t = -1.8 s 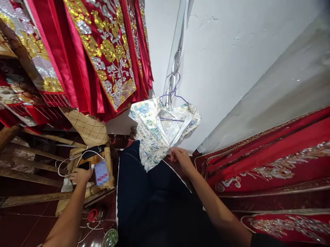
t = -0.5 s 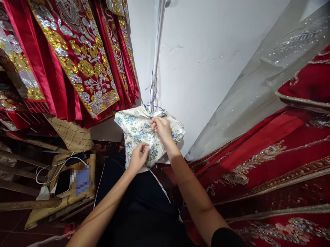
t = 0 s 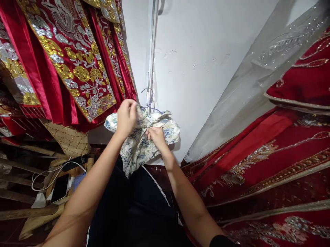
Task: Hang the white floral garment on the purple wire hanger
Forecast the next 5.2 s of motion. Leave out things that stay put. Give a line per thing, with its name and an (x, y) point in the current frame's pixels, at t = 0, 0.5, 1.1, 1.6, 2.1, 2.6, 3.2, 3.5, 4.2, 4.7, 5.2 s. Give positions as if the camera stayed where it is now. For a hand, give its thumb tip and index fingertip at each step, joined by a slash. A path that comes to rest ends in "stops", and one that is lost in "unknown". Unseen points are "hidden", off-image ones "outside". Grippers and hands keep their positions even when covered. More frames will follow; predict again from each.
white floral garment: (141, 140) (146, 142) (149, 163) (147, 162) (147, 165) (133, 146) (138, 147) (138, 147) (153, 138) (148, 139) (145, 148)
left hand: (135, 107)/(136, 109) (112, 140)/(112, 143) (149, 149)/(151, 150) (137, 145)/(137, 137) (145, 158)/(139, 164) (120, 141)/(116, 143) (113, 127)/(122, 125) (128, 118)/(135, 116) (122, 110)/(122, 110) (127, 116)/(126, 121) (151, 114)/(149, 113)
right hand: (149, 129)/(148, 134) (147, 152)/(146, 158) (148, 157)/(145, 154) (156, 143)/(161, 141) (158, 149)/(159, 145) (156, 126)/(153, 124) (161, 135)/(160, 137) (159, 136)/(155, 138) unknown

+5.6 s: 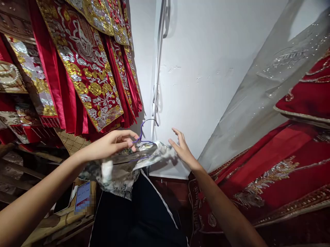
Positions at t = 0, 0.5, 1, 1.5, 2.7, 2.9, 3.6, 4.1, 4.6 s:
white floral garment: (126, 168) (142, 148) (152, 149) (144, 148) (145, 151) (144, 150) (145, 142) (158, 152) (136, 159)
purple wire hanger: (141, 143) (141, 118) (153, 125) stops
left hand: (135, 143)/(140, 140) (135, 127)/(138, 124) (155, 163)/(154, 167) (149, 168)/(154, 161) (149, 129)/(154, 123) (149, 132)/(153, 123) (145, 147)/(144, 135) (147, 130)/(144, 119) (120, 141)/(123, 141)
right hand: (170, 141)/(168, 135) (177, 114)/(175, 119) unknown

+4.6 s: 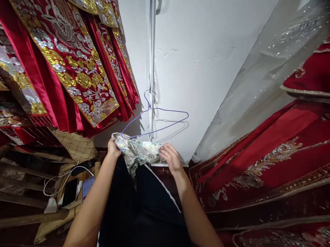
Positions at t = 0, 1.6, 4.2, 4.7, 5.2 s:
white floral garment: (137, 152) (147, 160) (159, 147) (155, 140) (142, 162)
purple wire hanger: (154, 119) (154, 119) (150, 112) (148, 109) (130, 138)
left hand: (119, 136)/(122, 136) (119, 144)/(119, 150) (132, 118)/(134, 119) (128, 117)/(130, 116) (127, 129)/(128, 127)
right hand: (167, 147)/(166, 146) (157, 119)/(155, 123) (180, 110)/(182, 112) (181, 113)/(179, 113) (138, 150)/(137, 145)

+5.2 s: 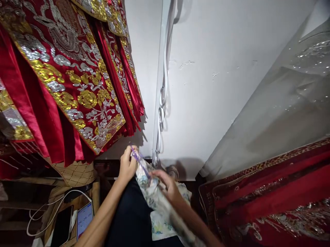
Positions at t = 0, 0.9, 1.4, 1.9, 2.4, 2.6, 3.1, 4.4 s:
white floral garment: (161, 202) (174, 172) (165, 179) (163, 177) (158, 178) (160, 178) (166, 175) (163, 175)
purple wire hanger: (142, 165) (178, 124) (165, 137) stops
left hand: (137, 152)/(138, 150) (137, 156)/(151, 153) (154, 187)/(148, 179) (164, 193)/(162, 185) unknown
right hand: (155, 184)/(151, 174) (219, 143)/(218, 149) (213, 169)/(215, 168) (173, 181)/(179, 190) (167, 180)/(170, 188) (171, 182)/(174, 190) (163, 187)/(164, 198) (165, 183)/(165, 192)

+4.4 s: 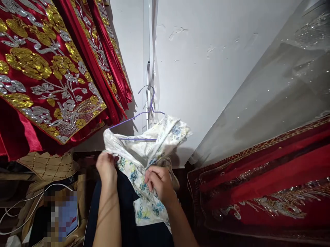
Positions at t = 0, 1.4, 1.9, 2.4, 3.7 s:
white floral garment: (147, 165) (162, 177) (153, 179) (149, 180) (145, 177)
purple wire hanger: (147, 123) (147, 123) (147, 123) (147, 123) (156, 128)
left hand: (113, 149)/(113, 153) (141, 179)/(136, 188) (133, 164)/(134, 162) (123, 162)/(118, 163) (112, 126)/(114, 123)
right hand: (148, 173)/(147, 183) (177, 167)/(182, 169) (162, 157)/(156, 138) (168, 146)/(164, 141) (165, 151)/(169, 156)

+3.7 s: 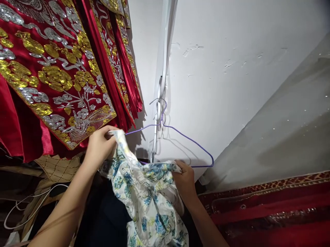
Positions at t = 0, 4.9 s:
white floral garment: (147, 198) (149, 180)
purple wire hanger: (164, 141) (153, 130)
left hand: (119, 136)/(121, 133) (100, 166)/(122, 159)
right hand: (171, 169)/(176, 176) (208, 142)/(206, 141)

